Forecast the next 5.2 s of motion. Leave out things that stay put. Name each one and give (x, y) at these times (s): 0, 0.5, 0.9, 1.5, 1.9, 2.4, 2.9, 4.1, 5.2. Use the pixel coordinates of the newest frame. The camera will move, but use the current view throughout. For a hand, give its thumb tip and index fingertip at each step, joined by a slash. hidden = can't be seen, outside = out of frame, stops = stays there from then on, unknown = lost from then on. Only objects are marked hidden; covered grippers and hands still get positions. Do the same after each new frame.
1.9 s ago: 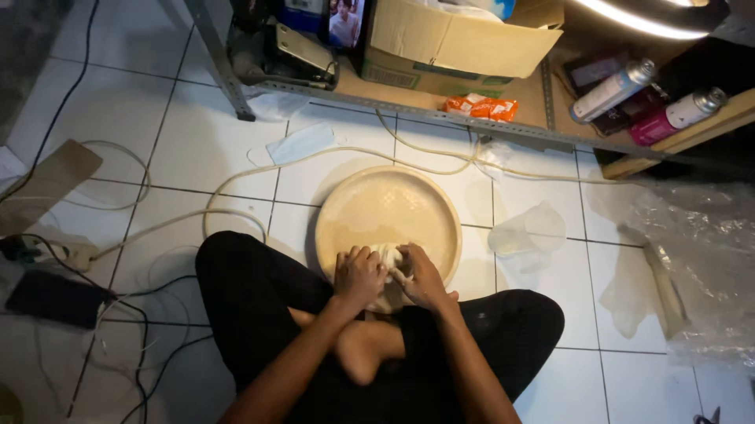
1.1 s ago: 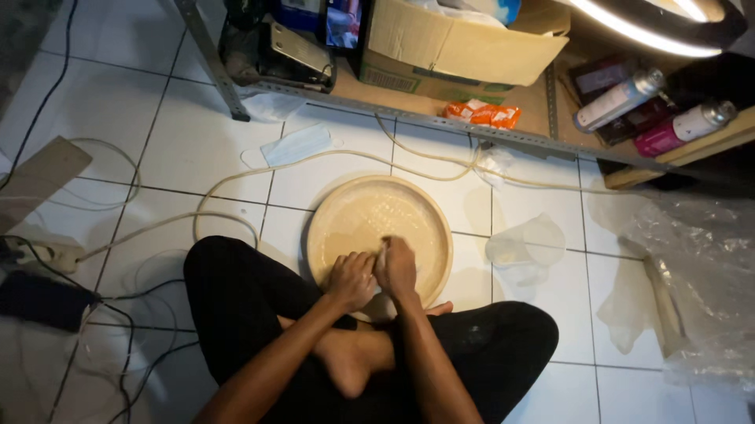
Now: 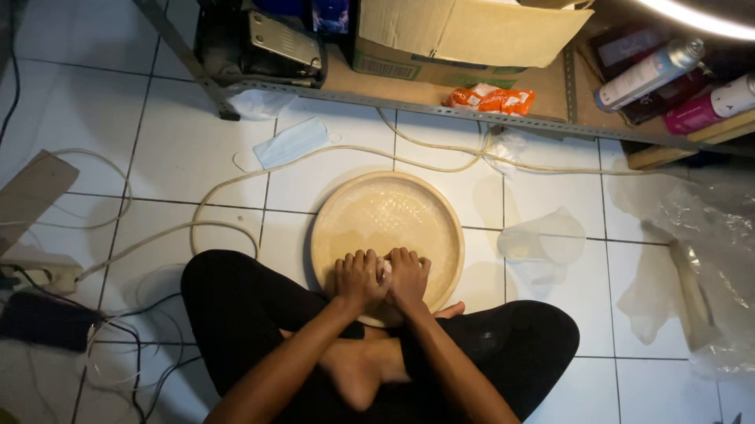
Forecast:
lump of white dough: (382, 286) (380, 274) (379, 272) (378, 275) (382, 274) (386, 266) (385, 267) (377, 271) (361, 261)
left hand: (387, 269)/(372, 265) (385, 248)/(371, 250) (382, 234)/(370, 241) (383, 237)/(369, 237) (379, 238)/(364, 230) (373, 293)/(386, 239) (369, 296)/(382, 235) (369, 260)/(377, 233) (368, 282)/(341, 245)
right hand: (383, 269)/(388, 261) (381, 251)/(390, 247) (381, 238)/(393, 244) (389, 229)/(410, 220) (401, 231)/(419, 222) (419, 266)/(420, 252) (409, 285)/(421, 250) (380, 288)/(385, 267) (376, 218)/(387, 236)

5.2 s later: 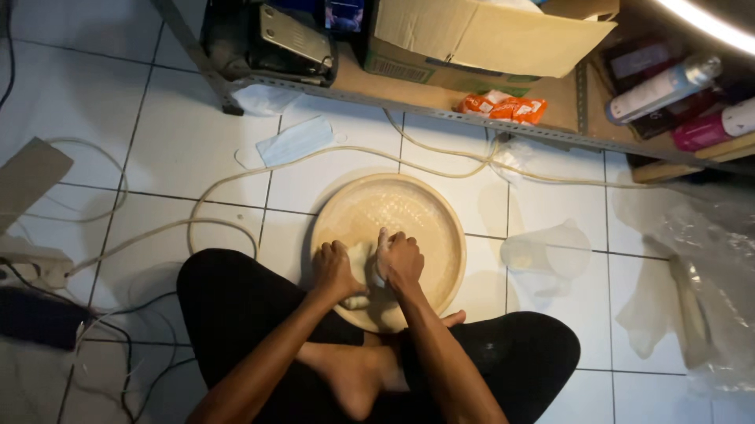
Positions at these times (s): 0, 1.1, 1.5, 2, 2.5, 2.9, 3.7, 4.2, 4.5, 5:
lump of white dough: (363, 270) (379, 283) (389, 284) (394, 284) (389, 290) (378, 297) (381, 309) (401, 259) (394, 266) (397, 273)
left hand: (370, 292)/(344, 252) (399, 244)/(387, 234) (410, 251)/(390, 236) (405, 242)/(397, 229) (411, 280)/(399, 252) (411, 312)/(408, 295) (383, 321)/(387, 304) (393, 264)/(371, 234) (394, 286)/(380, 253) (419, 239)/(400, 244)
right hand: (381, 228)/(390, 245) (393, 235)/(401, 237) (408, 231)/(393, 238) (417, 233)/(415, 222) (404, 220)/(411, 239) (399, 219)/(407, 244) (418, 221)/(414, 250) (442, 212)/(410, 233) (405, 232)/(401, 247) (420, 245)/(407, 263)

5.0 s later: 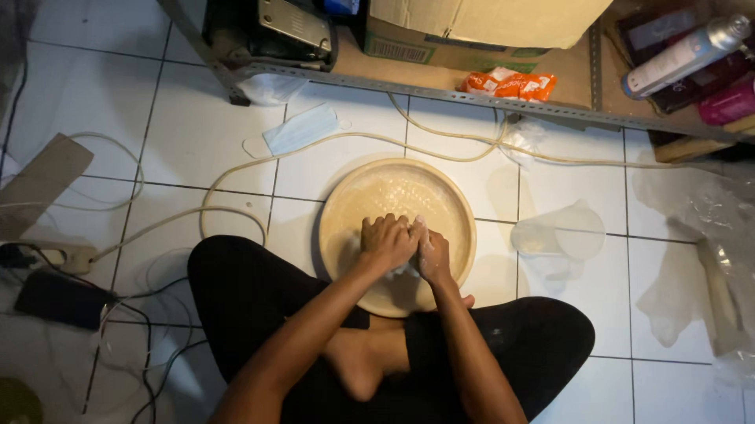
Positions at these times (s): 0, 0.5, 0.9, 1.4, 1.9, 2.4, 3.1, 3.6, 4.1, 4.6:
lump of white dough: (400, 254) (403, 242) (400, 247) (388, 265) (380, 262) (380, 260) (382, 256) (376, 271) (376, 264) (376, 272)
left hand: (421, 220)/(404, 226) (416, 200)/(410, 206) (411, 203)/(407, 199) (397, 248)/(406, 227) (414, 232)/(402, 224) (409, 250)/(393, 244) (407, 220)/(394, 228) (406, 256)/(403, 237) (411, 274)/(408, 251) (387, 303)/(402, 269)
right hand: (422, 226)/(410, 245) (423, 204)/(414, 229) (422, 202)/(416, 223) (401, 243)/(405, 230) (392, 240)/(403, 243) (392, 251)/(397, 243) (403, 223)/(407, 237) (399, 251)/(405, 252) (420, 236)/(430, 219) (411, 220)/(422, 222)

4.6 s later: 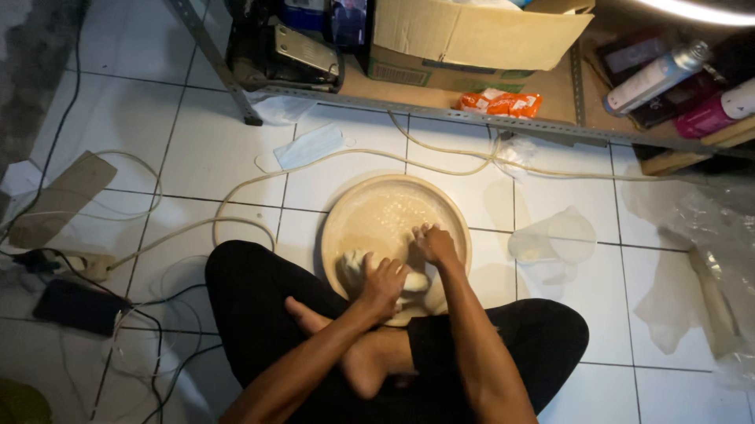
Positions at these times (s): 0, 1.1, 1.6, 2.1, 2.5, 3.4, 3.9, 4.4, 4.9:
lump of white dough: (382, 277) (408, 235) (401, 245) (405, 234) (400, 235) (392, 270) (401, 266) (404, 258) (395, 265)
left hand: (393, 308)/(408, 273) (404, 251)/(404, 209) (424, 205)/(413, 211) (426, 187)/(417, 195) (420, 192)/(421, 189) (409, 238)/(416, 233) (426, 234)/(429, 231) (418, 225)/(414, 224) (416, 230)/(410, 223)
right hand: (415, 228)/(425, 232) (424, 212)/(415, 208) (416, 211)/(407, 221) (420, 196)/(413, 210) (422, 197)/(420, 211) (418, 238)/(430, 232) (412, 227)/(408, 246) (426, 215)/(416, 233) (420, 224)/(415, 236)

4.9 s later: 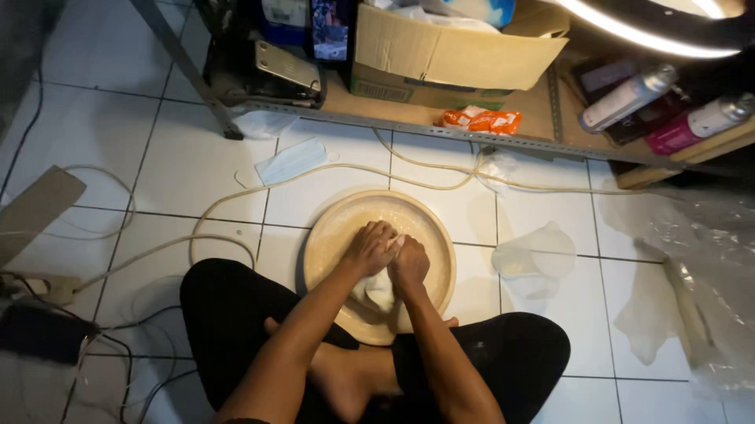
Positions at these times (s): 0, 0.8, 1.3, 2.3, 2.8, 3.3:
lump of white dough: (379, 280) (380, 309) (377, 310) (377, 295) (382, 299) (387, 306)
left hand: (399, 244)/(393, 237) (392, 289)/(388, 280) (392, 285)/(389, 280) (398, 259)/(391, 257) (398, 310)/(388, 275) (393, 316)/(377, 307)
right hand: (404, 239)/(398, 250) (388, 286)/(393, 289) (382, 274)/(388, 279) (397, 258)/(406, 243) (402, 231)/(403, 254) (399, 231)/(402, 255)

